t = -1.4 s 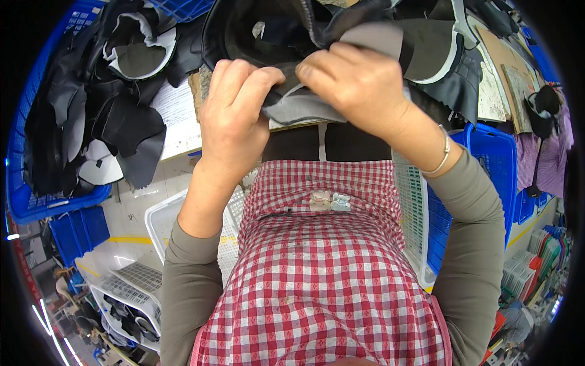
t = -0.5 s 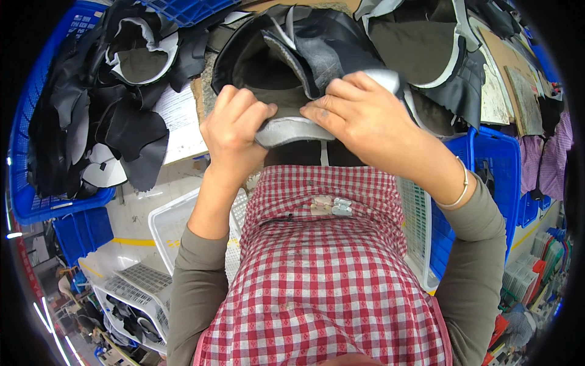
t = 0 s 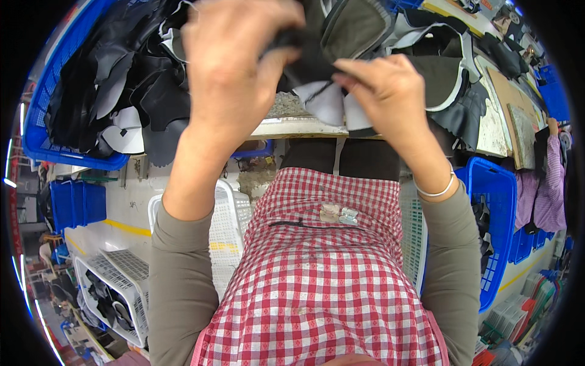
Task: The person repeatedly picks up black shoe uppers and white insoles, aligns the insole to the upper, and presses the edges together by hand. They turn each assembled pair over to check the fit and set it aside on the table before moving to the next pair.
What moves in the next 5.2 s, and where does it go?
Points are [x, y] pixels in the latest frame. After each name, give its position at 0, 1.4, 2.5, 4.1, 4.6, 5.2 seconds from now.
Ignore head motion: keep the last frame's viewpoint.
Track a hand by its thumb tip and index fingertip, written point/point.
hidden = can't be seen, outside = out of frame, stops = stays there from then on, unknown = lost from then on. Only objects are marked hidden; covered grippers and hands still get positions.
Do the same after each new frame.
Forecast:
black shoe upper with grey-white lining: [320, 59] [326, 124] [352, 163] [349, 193] [356, 191] [363, 190]
left hand: [276, 48]/[291, 26] [215, 93]/[222, 96] [332, 187]/[336, 181] [327, 175]/[324, 178] [342, 174]/[351, 175] [344, 185]/[343, 147]
right hand: [346, 81]/[343, 70] [347, 119]/[355, 117] [343, 195]/[351, 183] [362, 195]/[371, 195] [362, 204]/[365, 196] [365, 193]/[373, 182]

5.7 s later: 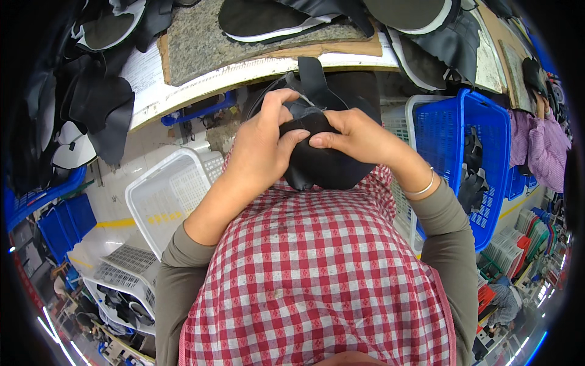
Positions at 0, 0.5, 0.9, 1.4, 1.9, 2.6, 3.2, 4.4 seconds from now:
black shoe upper with grey-white lining: [322, 142] [329, 140] [330, 146] [324, 146] [324, 145] [326, 145] [325, 144] [281, 150]
left hand: [300, 135]/[293, 95] [308, 143]/[288, 128] [308, 150]/[303, 133] [310, 139]/[289, 110] [305, 138]/[285, 111] [308, 142]/[296, 127] [307, 140]/[298, 132] [233, 85]/[231, 91]
right hand: [309, 142]/[319, 138] [311, 107]/[324, 118] [318, 113]/[323, 127] [322, 123]/[312, 121] [322, 123]/[318, 118] [324, 126]/[320, 123] [325, 126]/[318, 126] [319, 153]/[323, 139]

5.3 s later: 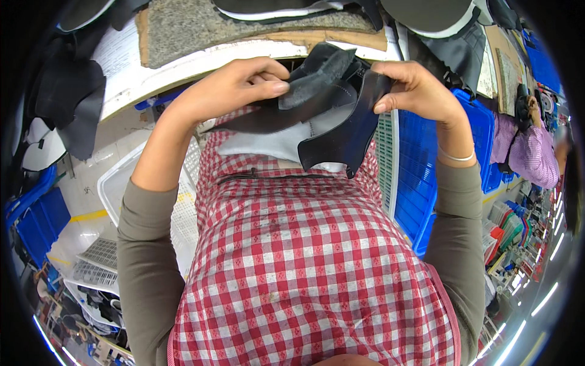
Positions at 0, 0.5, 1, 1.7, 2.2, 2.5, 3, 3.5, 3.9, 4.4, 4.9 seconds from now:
black shoe upper with grey-white lining: [315, 110] [320, 118] [328, 101] [315, 57] [310, 81] [334, 99] [333, 85] [329, 80] [322, 72] [271, 106] [301, 108]
left hand: [276, 90]/[281, 81] [217, 84]/[222, 92] [294, 148]/[289, 112] [331, 128]/[343, 108] [261, 73]/[271, 49] [311, 101]/[327, 80] [264, 103]/[285, 87] [303, 99]/[323, 81] [287, 90]/[308, 70] [249, 138]/[260, 122] [281, 135]/[291, 131]
right hand: [370, 107]/[358, 80] [374, 134]/[386, 106] [369, 112]/[369, 81] [354, 109]/[361, 87] [353, 125]/[358, 100] [347, 125]/[353, 97] [339, 114]/[349, 86] [335, 120]/[341, 86] [343, 125]/[353, 88] [310, 147]/[314, 116] [355, 134]/[363, 132]

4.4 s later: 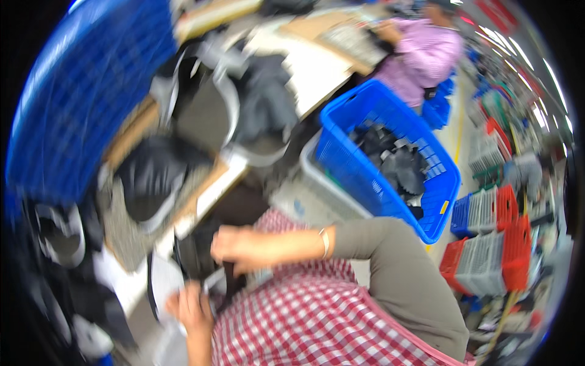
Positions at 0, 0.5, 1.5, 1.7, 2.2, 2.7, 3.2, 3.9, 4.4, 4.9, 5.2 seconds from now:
black shoe upper with grey-white lining: [197, 270] [207, 261] [220, 256] [216, 249] [205, 258] [211, 253] [228, 246] [241, 261] [228, 252] [229, 263] [228, 264]
left hand: [202, 292]/[198, 282] [212, 281]/[212, 277] [225, 273]/[221, 270] [225, 261]/[218, 260] [222, 279]/[209, 268] [201, 274]/[192, 263] [203, 267]/[201, 255] [215, 260]/[216, 253] [222, 244]/[223, 247] [220, 261]/[220, 250] [223, 262]/[222, 252]
right hand: [238, 274]/[219, 258] [248, 248]/[240, 248] [251, 246]/[246, 233] [250, 239]/[244, 223] [229, 267]/[228, 260] [226, 282]/[225, 279] [218, 248]/[212, 244] [234, 265]/[222, 258] [241, 259]/[242, 256] [233, 253]/[227, 241] [231, 252]/[227, 240]

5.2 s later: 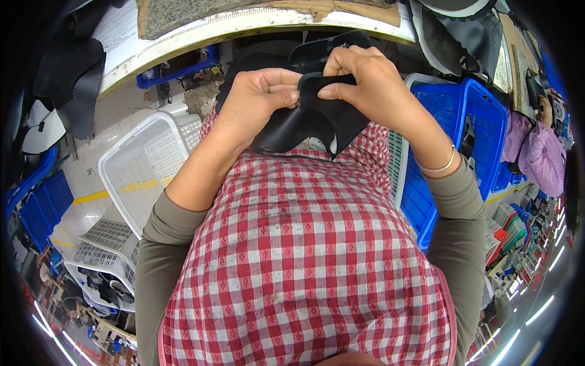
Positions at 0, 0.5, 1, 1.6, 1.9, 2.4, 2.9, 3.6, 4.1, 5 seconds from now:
black shoe upper with grey-white lining: [303, 102] [302, 100] [302, 96] [311, 100] [314, 98] [320, 98] [322, 98] [320, 93] [321, 102] [296, 121]
left hand: [299, 95]/[306, 83] [294, 93]/[304, 82] [287, 92]/[286, 85] [302, 103]/[306, 94] [318, 103]/[322, 88] [310, 109]/[324, 85] [312, 110]/[320, 95] [296, 111]/[299, 88] [310, 102]/[299, 87] [289, 113]/[285, 96]
right hand: [322, 94]/[332, 78] [319, 92]/[329, 77] [330, 73]/[345, 37] [335, 93]/[341, 61] [339, 93]/[355, 72] [345, 95]/[367, 71] [343, 94]/[355, 84] [350, 98]/[354, 92] [342, 93]/[359, 71] [364, 96]/[381, 91]

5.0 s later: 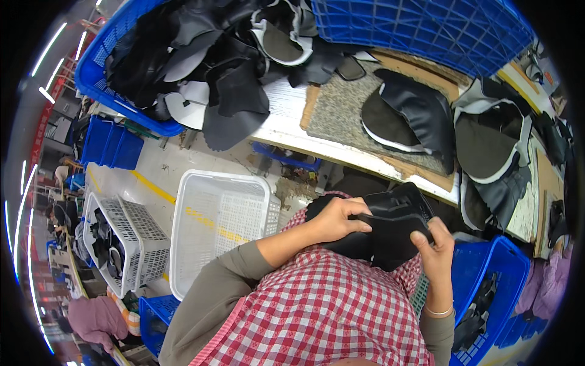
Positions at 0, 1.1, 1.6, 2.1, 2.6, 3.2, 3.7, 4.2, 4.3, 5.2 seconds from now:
black shoe upper with grey-white lining: [379, 229] [264, 6] [303, 23] stops
black shoe upper with olive and white lining: [409, 114] [407, 119] [373, 108] [357, 117] [363, 114] [380, 106] [369, 117] [371, 120] [377, 129] [390, 129]
left hand: [369, 229]/[370, 217] [245, 29]/[232, 16] [372, 149]/[387, 130] [348, 160]/[368, 146] [347, 125]/[361, 126] [357, 105]/[378, 111] [339, 135]/[363, 124] [341, 143]/[366, 146] [338, 143]/[363, 142] [356, 136]/[372, 130]
right hand: [414, 232]/[425, 232] [432, 128]/[451, 109] [401, 152]/[401, 137] [405, 181]/[395, 166] [387, 136]/[382, 157] [431, 120]/[427, 94] [404, 149]/[408, 133] [394, 132]/[400, 122] [426, 109]/[427, 112] [474, 151]/[471, 142]

